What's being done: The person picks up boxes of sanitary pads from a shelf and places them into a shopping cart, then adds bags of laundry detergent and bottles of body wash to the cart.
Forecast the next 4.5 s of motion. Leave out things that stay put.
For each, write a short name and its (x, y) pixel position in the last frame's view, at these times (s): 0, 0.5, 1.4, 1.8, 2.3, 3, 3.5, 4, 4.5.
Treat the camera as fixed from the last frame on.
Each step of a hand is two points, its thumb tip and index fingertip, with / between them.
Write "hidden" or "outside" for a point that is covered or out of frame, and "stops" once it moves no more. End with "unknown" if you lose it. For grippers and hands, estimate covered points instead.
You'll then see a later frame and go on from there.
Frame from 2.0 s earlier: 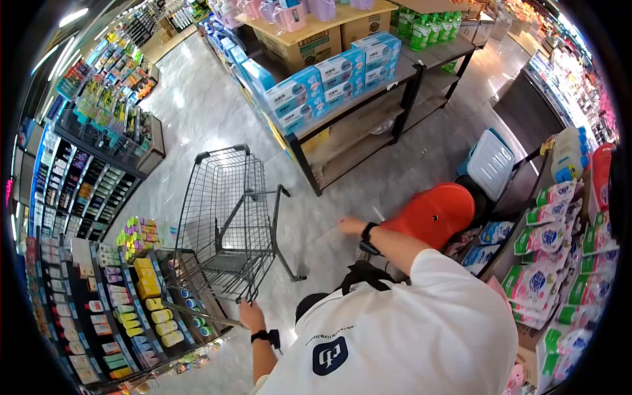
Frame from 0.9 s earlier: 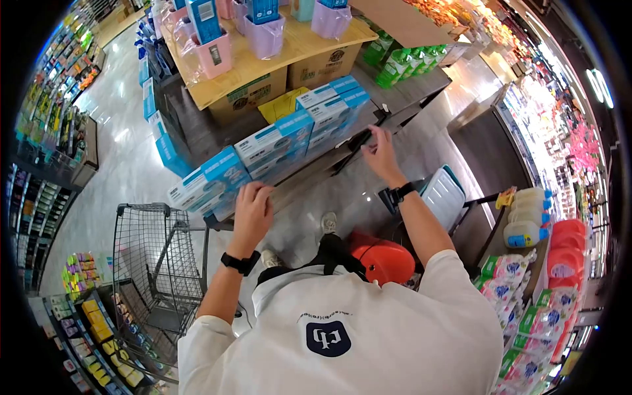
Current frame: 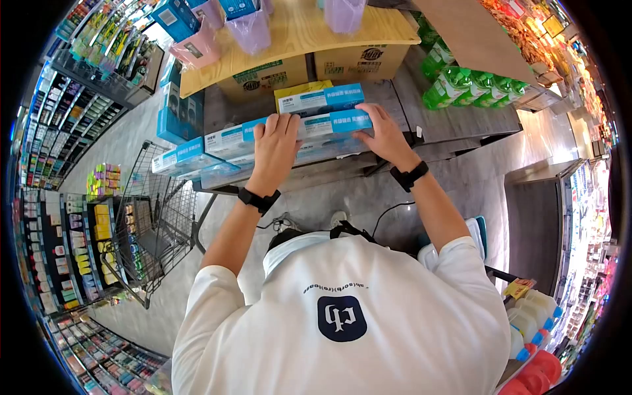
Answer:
blue and white box pack: (333, 124) (320, 97) (143, 233) (146, 244) (155, 216) (161, 210) stops
left hand: (300, 142)/(298, 117) (272, 108)/(268, 93) (127, 257)/(127, 248) (133, 259)/(137, 259) (145, 225)/(149, 228) (157, 219)/(160, 221) (140, 245)/(143, 244) (149, 252)/(151, 251) (191, 192)/(192, 189)
right hand: (357, 132)/(360, 106) (369, 87)/(367, 65) (130, 218)/(132, 209) (134, 230)/(140, 227) (149, 207)/(151, 204) (161, 202)/(159, 194) (140, 212)/(142, 210) (181, 209)/(183, 205) (281, 186)/(280, 180)

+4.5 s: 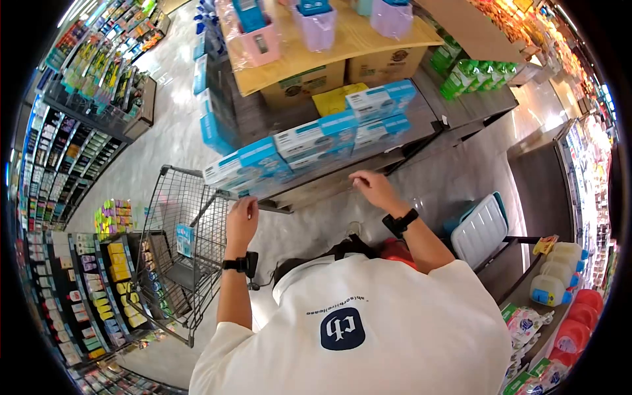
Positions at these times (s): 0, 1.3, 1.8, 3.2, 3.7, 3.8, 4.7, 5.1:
blue and white box pack: (382, 130) (384, 129) (388, 143) (191, 282) (174, 256) (177, 252) (203, 243) (203, 244)
left hand: (253, 202)/(252, 199) (366, 147)/(365, 127) (368, 155)/(371, 138) (178, 299)/(181, 298) (163, 265)/(170, 271) (166, 259)/(172, 267) (190, 249)/(186, 256) (191, 249)/(184, 256)
right hand: (356, 179)/(352, 174) (404, 135)/(402, 116) (408, 142)/(405, 126) (177, 266)/(183, 263) (162, 243)/(167, 243) (166, 240)/(171, 241) (187, 233)/(187, 224) (185, 234)/(185, 227)

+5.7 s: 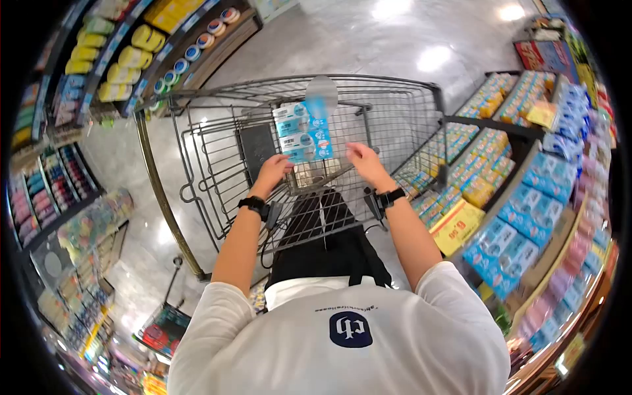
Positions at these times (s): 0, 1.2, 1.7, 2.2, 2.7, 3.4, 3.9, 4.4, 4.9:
blue and white box pack: (477, 316) (477, 316) (477, 316) (476, 320) (480, 348) (410, 335) (335, 291) (314, 177) (316, 178)
left hand: (288, 156)/(288, 154) (441, 319)/(443, 316) (456, 345)/(462, 345) (472, 335)/(482, 334) (484, 363)/(492, 354) (386, 365)/(385, 340) (303, 315)/(290, 284) (296, 170)/(274, 159) (303, 169)/(287, 173)
right hand: (347, 152)/(347, 143) (442, 328)/(442, 323) (467, 347)/(476, 346) (472, 341)/(484, 340) (483, 367)/(495, 359) (444, 357)/(444, 339) (380, 310)/(376, 282) (335, 164)/(339, 155) (329, 164)/(339, 164)

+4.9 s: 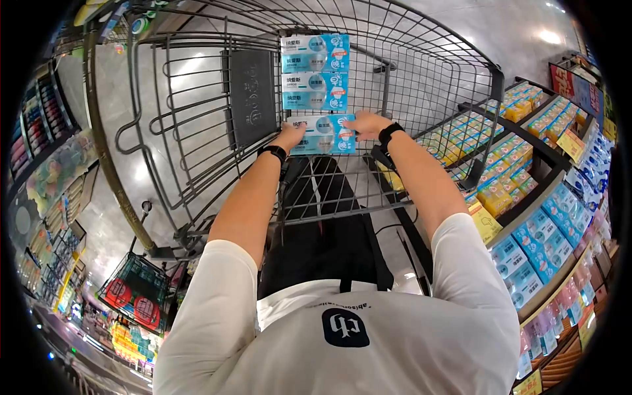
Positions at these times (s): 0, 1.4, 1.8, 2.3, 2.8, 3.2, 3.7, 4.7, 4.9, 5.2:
black wire shopping cart: (296, 114) (325, 106) (330, 88) (334, 131) (328, 102) stops
blue and white box pack: (466, 330) (466, 330) (466, 330) (466, 330) (466, 330) (466, 336) (441, 344) (401, 87) (394, 66) (390, 57)
left hand: (307, 120)/(284, 121) (263, 223)/(262, 205) (265, 212)/(262, 195) (354, 269)/(368, 258) (456, 339)/(479, 330) (463, 341)/(478, 331) (444, 352)/(446, 329) (382, 80)/(355, 64) (380, 65)/(361, 51) (370, 64)/(356, 46)
right hand: (343, 120)/(354, 123) (388, 228)/(399, 211) (394, 278)/(396, 272) (390, 310)/(393, 303) (451, 346)/(464, 345) (457, 339)/(470, 337) (452, 351)/(463, 335) (426, 91)/(423, 92) (414, 70)/(412, 74) (407, 64)/(411, 63)

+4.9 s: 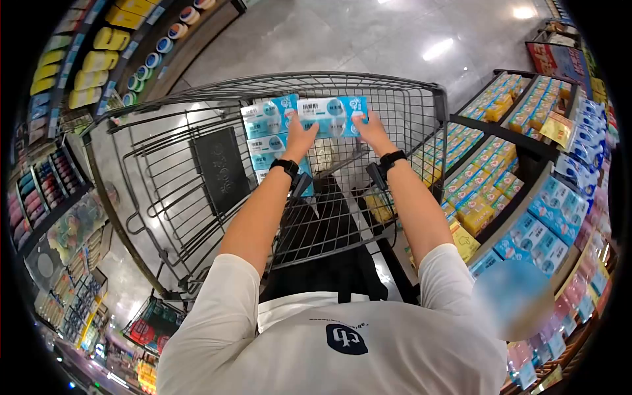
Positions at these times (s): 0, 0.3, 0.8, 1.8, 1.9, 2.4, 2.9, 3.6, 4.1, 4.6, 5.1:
black wire shopping cart: (276, 173) (276, 173) (276, 173) (281, 171) (287, 165) (318, 88) (407, 22) (436, 1) (456, 13) outside outside
blue and white box pack: (333, 117) (333, 113) (460, 25) stops
left hand: (319, 120)/(303, 109) (315, 118)/(301, 104) (299, 138)/(296, 134) (233, 265)/(229, 260) (229, 258)/(226, 253) (229, 178)/(224, 169) (310, 57)/(309, 54) outside (461, 29)/(467, 17) (566, 255)/(570, 273) (568, 261)/(570, 273)
right hand: (354, 115)/(356, 117) (353, 107)/(358, 102) (353, 117)/(360, 108) (346, 242)/(350, 233) (348, 239)/(352, 230) (395, 182)/(393, 180) (462, 114)/(460, 115) (459, 173)/(455, 171) (508, 294)/(509, 293) (545, 288)/(548, 302) (547, 285)/(553, 298)

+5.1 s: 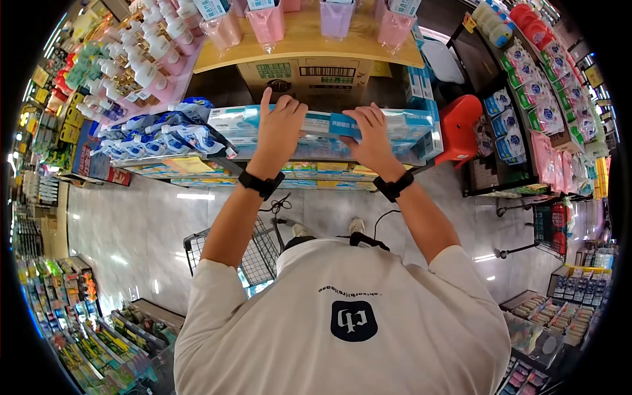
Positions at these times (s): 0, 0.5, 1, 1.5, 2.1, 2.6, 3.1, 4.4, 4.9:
blue and white box pack: (321, 124) (296, 154) (253, 269) (246, 272) (250, 266) (248, 265) (248, 265) hidden hidden
blue and white box pack: (321, 147) (321, 147) (321, 147) (321, 147) (321, 147) (321, 147) (321, 147) (320, 149) (311, 171)
left hand: (300, 125)/(302, 111) (257, 165)/(241, 147) (239, 293)/(242, 290) (242, 287)/(250, 287) (257, 276)/(257, 278) (253, 294)/(256, 291) (239, 277)/(240, 273) (302, 154)/(307, 138) (293, 186)/(278, 166)
right hand: (346, 134)/(347, 112) (322, 147)/(322, 106) (235, 253)/(232, 240) (230, 266)/(231, 260) (240, 259)/(237, 252) (222, 261)/(221, 259) (266, 217)/(261, 214) (344, 158)/(340, 139) (343, 168)/(333, 148)

